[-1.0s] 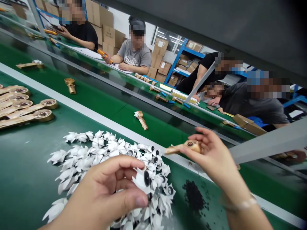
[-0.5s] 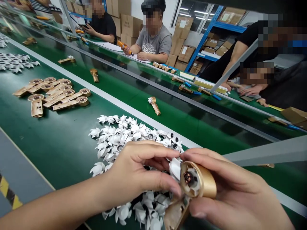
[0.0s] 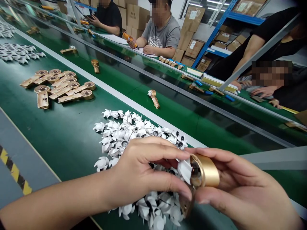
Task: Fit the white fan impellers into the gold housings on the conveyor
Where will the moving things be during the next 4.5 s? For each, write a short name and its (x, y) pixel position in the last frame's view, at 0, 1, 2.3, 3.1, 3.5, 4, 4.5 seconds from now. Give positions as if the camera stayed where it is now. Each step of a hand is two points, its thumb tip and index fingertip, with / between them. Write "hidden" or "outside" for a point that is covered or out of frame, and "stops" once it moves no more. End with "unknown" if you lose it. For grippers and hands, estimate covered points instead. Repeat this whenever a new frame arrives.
gold fan housing: (199, 179) (194, 169) (137, 87) stops
gold fan housing: outside outside outside outside (197, 124) (219, 168) (199, 184)
white fan impeller: (185, 170) (179, 161) hidden hidden hidden hidden hidden
white fan impeller: hidden hidden (143, 168) (194, 197) (183, 178) (173, 169) (178, 182)
left hand: (194, 205)/(198, 163) (185, 185)/(185, 145) (142, 179)/(146, 158) (207, 227)/(203, 185) (189, 197)/(190, 164) (180, 198)/(172, 157) (187, 218)/(184, 172)
right hand: (194, 191)/(202, 155) (186, 179)/(191, 152) (204, 189)/(203, 198) (207, 212)/(202, 209) (198, 120)/(202, 114) (230, 172)/(239, 146) (199, 201)/(198, 161)

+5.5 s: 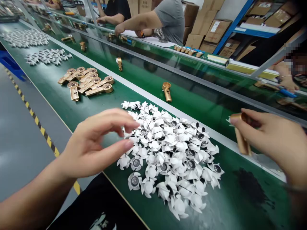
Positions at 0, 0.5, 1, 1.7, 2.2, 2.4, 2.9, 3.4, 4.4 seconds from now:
gold fan housing: (242, 131) (208, 111) stops
gold fan housing: (99, 90) (99, 90) (99, 90) (99, 90) (99, 90) (99, 90) (110, 103) (153, 126) (231, 131)
white fan impeller: (124, 161) hidden hidden (162, 170) (99, 133) (40, 112) (11, 108) (46, 105) hidden
right hand: (228, 121)/(233, 116) (238, 179)/(234, 178) (228, 183)/(228, 190) (185, 177)/(177, 174) (136, 153)/(119, 141) (108, 95)/(109, 86) (98, 98)/(96, 88) (109, 126)/(91, 90) (225, 113)/(231, 113)

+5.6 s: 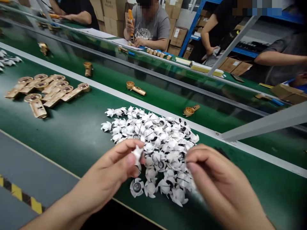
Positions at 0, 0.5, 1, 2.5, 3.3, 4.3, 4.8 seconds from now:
gold fan housing: (75, 91) (75, 91) (75, 91) (150, 136) (193, 104) (174, 105) (174, 105)
white fan impeller: (138, 154) (150, 165) (75, 138) (139, 132) (185, 96) (170, 100) (170, 100)
left hand: (135, 153)/(139, 149) (149, 171)/(147, 157) (45, 136)/(56, 133) (120, 143)/(117, 118) (96, 128)/(99, 115) unknown
right hand: (193, 160)/(190, 166) (158, 161)/(154, 165) (92, 111)/(88, 102) (134, 140)/(126, 109) (180, 96)/(183, 93) (214, 162)/(202, 158) (207, 163)/(204, 168)

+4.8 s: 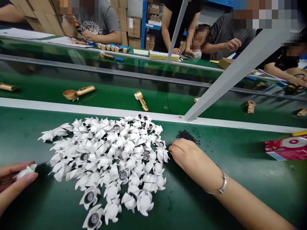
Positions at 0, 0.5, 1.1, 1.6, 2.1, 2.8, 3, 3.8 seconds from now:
gold fan housing: (197, 100) (197, 100) (197, 100) (185, 95) (162, 92) (130, 138) (130, 139) (122, 139)
white fan impeller: hidden (91, 184) (120, 199) hidden hidden (106, 141) (108, 140) (99, 140)
right hand: (173, 152)/(172, 158) (159, 160)/(158, 169) (139, 190)/(129, 199) (160, 92)/(165, 89) (160, 96)/(163, 96) (130, 153)/(129, 149) (130, 152)/(130, 150) (134, 151)/(125, 126)

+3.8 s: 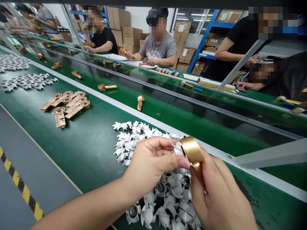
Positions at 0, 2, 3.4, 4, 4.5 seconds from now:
gold fan housing: (194, 157) (143, 102) stops
gold fan housing: hidden (252, 137) (252, 137) (252, 137) (199, 123)
white fan impeller: hidden (158, 178) (193, 193) (190, 184) (178, 163)
left hand: (194, 164)/(180, 146) (160, 198)/(158, 172) (199, 206)/(183, 198) (201, 200)/(193, 190) (186, 179)/(182, 159)

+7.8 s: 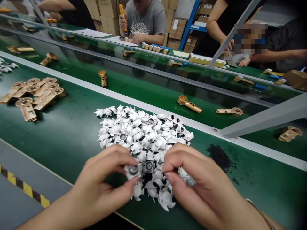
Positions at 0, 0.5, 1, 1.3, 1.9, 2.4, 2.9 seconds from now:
gold fan housing: (229, 111) (229, 111) (229, 111) (214, 112) (200, 113) (193, 164) (192, 166)
white fan impeller: (134, 171) (160, 159) (161, 157) (149, 143) (148, 146) (175, 162) (177, 160)
left hand: (127, 176)/(135, 168) (163, 169)/(161, 150) (165, 169)/(160, 149) (154, 154)/(147, 137) (150, 154)/(141, 129) (184, 190)/(179, 153) (186, 186)/(185, 154)
right hand: (175, 171)/(172, 178) (169, 155)/(166, 161) (169, 160)/(163, 162) (186, 117)/(184, 104) (202, 114)/(208, 99) (205, 177)/(189, 139) (193, 181)/(181, 142)

